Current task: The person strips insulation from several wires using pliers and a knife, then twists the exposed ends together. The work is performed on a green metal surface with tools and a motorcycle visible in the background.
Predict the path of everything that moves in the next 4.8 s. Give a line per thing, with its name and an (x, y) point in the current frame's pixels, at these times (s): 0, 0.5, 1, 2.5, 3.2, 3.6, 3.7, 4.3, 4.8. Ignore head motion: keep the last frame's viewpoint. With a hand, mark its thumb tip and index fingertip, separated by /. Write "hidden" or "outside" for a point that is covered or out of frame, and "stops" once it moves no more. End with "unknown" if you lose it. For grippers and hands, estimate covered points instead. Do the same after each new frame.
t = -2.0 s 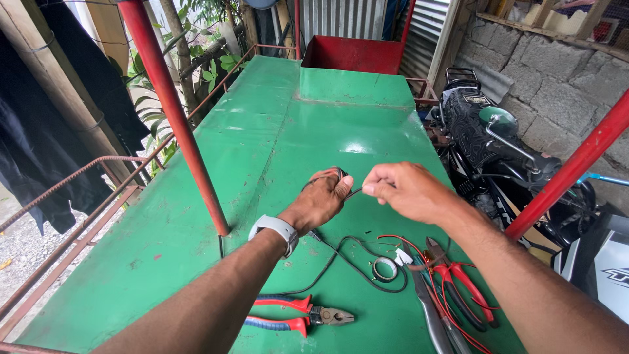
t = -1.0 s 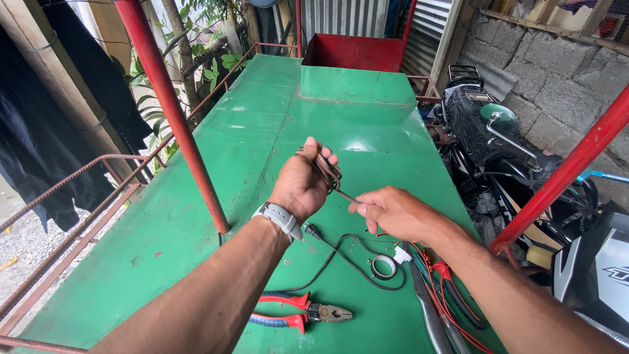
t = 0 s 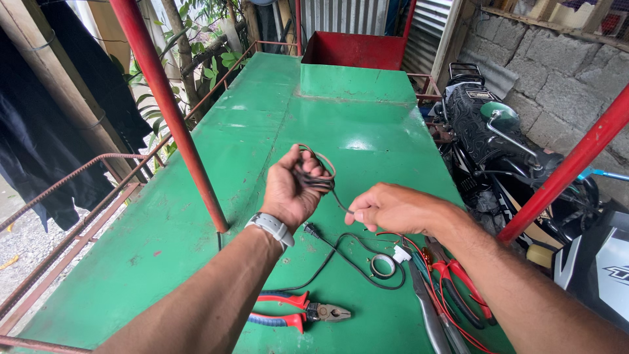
coil of copper-and-black wire: (316, 171) (332, 188) (343, 199) (347, 194) (348, 193) (348, 190) (351, 191) (362, 190) (365, 184)
left hand: (295, 147)/(303, 156) (346, 173)/(341, 175) (345, 177)/(350, 186) (362, 192)/(364, 184) (367, 194)/(365, 184) (368, 196)/(368, 186) (367, 196)/(368, 185) (359, 170)/(369, 174) (364, 177)/(358, 178)
right hand: (356, 216)/(352, 223) (366, 197)/(362, 195) (368, 175)/(365, 167) (362, 183)/(362, 179) (363, 184)/(365, 177) (362, 186)/(361, 182) (361, 184)/(361, 185) (360, 181)/(359, 187) (370, 177)/(369, 189)

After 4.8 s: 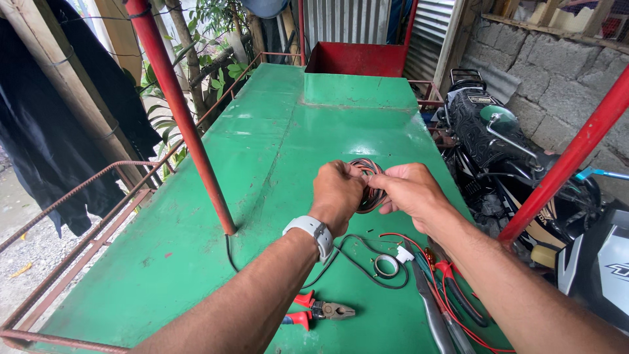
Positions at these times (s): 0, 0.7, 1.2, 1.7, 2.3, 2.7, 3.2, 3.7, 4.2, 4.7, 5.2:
coil of copper-and-black wire: (366, 185) (376, 175) (380, 187) (385, 202) (393, 200) (371, 180) (365, 173) (358, 184) (362, 179) (359, 177) (349, 199)
left hand: (364, 178)/(358, 179) (381, 200)/(367, 159) (373, 205)/(377, 163) (367, 207)/(380, 174) (375, 215)/(382, 182) (375, 218)/(366, 194) (372, 194)/(361, 192) (370, 179)/(366, 181) (364, 170)/(368, 179) (365, 175)/(371, 184) (355, 201)/(343, 198)
right hand: (370, 178)/(369, 189) (374, 180)/(384, 163) (371, 176)/(373, 162) (371, 194)/(384, 191) (380, 201)/(385, 195) (383, 196)/(385, 197) (378, 180)/(378, 184) (377, 189)/(377, 189) (370, 180)/(374, 178) (368, 178)/(370, 183) (361, 206)/(364, 213)

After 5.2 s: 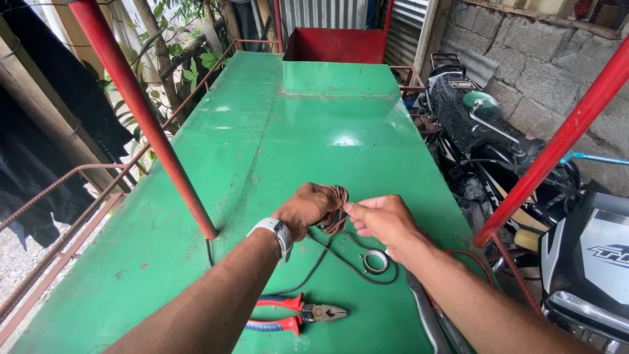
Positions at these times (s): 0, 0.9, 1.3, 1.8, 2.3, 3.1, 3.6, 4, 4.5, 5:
coil of copper-and-black wire: (332, 207) (273, 213) (263, 226) stops
red-and-black wire: (462, 258) (444, 298) (439, 277) (425, 274) (406, 263) (368, 248) (376, 263) (378, 264) (381, 255) (372, 294)
pliers with red-and-blue handles: (298, 313) (298, 313) (298, 313) (298, 313) (298, 313) (298, 313) (295, 314) (296, 311) (300, 306) (320, 273)
left hand: (340, 200)/(328, 197) (268, 219)/(264, 211) (289, 209)/(278, 209) (390, 221)/(384, 221) (362, 209)/(360, 206) (333, 209)/(328, 206) (328, 224)/(323, 222) (328, 227)/(323, 225) (323, 229)/(327, 224) (343, 234)/(339, 232)
right hand: (347, 206)/(350, 212) (457, 291)/(454, 284) (427, 246)/(424, 244) (401, 216)/(393, 214) (444, 250)/(443, 236) (368, 293)/(373, 297) (340, 310)/(344, 311) (335, 315)/(340, 312) (339, 302)/(343, 307) (346, 247)/(342, 248)

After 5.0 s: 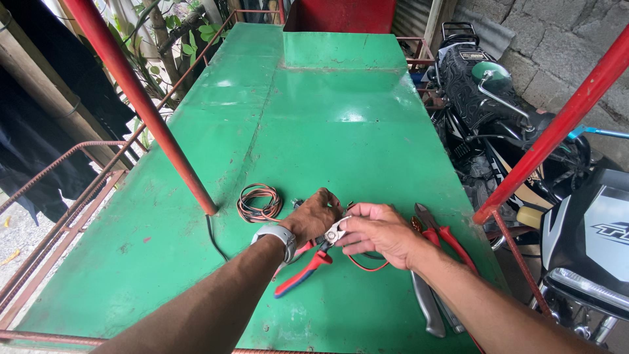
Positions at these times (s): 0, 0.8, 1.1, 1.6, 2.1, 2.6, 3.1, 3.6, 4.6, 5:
red-and-black wire: (369, 268) (363, 241) (361, 251) (360, 242) (430, 271) (375, 243) (374, 247) (374, 253) stops
pliers with red-and-blue handles: (318, 249) (335, 209) (333, 205) (348, 199) (357, 197) (383, 198) (386, 201) (390, 206) (393, 211) (391, 214)
left hand: (341, 210)/(338, 208) (321, 188)/(317, 187) (316, 188)/(309, 185) (329, 183)/(332, 182) (341, 184)/(343, 180) (335, 180)/(331, 179) (339, 182)/(335, 180) (336, 187)/(335, 187) (348, 188)/(340, 188) (348, 183)/(339, 183)
right hand: (344, 223)/(340, 224) (342, 189)/(345, 201) (332, 200)/(341, 211) (338, 208)/(337, 211) (358, 222)/(343, 211) (411, 231)/(384, 220) (416, 230)/(387, 222) (420, 237)/(393, 229) (412, 247)/(404, 241) (411, 251)/(406, 240)

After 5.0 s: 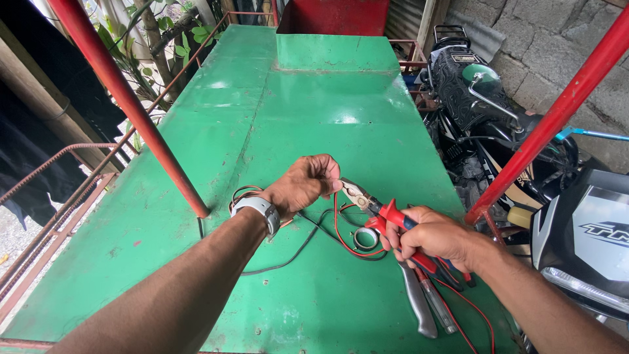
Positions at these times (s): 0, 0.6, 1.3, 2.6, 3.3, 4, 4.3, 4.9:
red-and-black wire: (371, 255) (371, 250) (367, 249) (369, 270) (360, 281) (375, 275) (375, 275) (398, 261)
pliers with red-and-blue handles: (384, 216) (378, 210) (375, 209) (375, 230) (401, 192) (380, 199) (385, 194) (391, 185)
left hand: (342, 186)/(333, 185) (333, 179)/(334, 181) (324, 177)/(333, 178) (311, 192)/(317, 199) (313, 235)/(310, 221) (299, 243)/(300, 235) (304, 230)/(304, 235) (341, 191)/(344, 199)
right hand: (405, 253)/(400, 242) (395, 246)/(387, 237) (384, 246)/(379, 237) (397, 265)/(387, 257) (398, 219)/(396, 211) (383, 220)/(392, 214) (386, 215)/(395, 217) (383, 207)/(397, 208)

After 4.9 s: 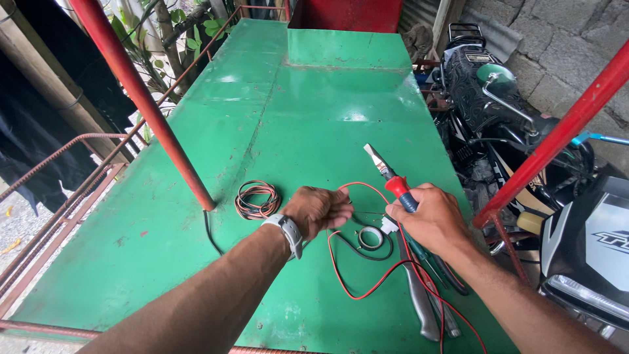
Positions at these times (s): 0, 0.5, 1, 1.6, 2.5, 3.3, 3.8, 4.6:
red-and-black wire: (401, 263) (385, 262) (383, 263) (382, 263) (380, 261) (387, 256) (390, 254) (385, 260)
pliers with red-and-blue handles: (396, 186) (370, 208) (390, 208) (389, 211) (395, 210) (397, 211) (394, 213) (380, 208)
left hand: (346, 190)/(349, 198) (335, 177)/(338, 179) (331, 189)/(332, 187) (336, 191)/(335, 187) (341, 192)/(340, 186) (348, 187)/(341, 185) (352, 179)/(344, 180) (333, 166)/(337, 169)
right hand: (388, 208)/(402, 209) (365, 231)/(373, 220) (387, 228)/(408, 234) (385, 235)/(396, 235) (395, 232)/(401, 226) (390, 237)/(404, 242) (394, 237)/(397, 244) (374, 223)/(370, 232)

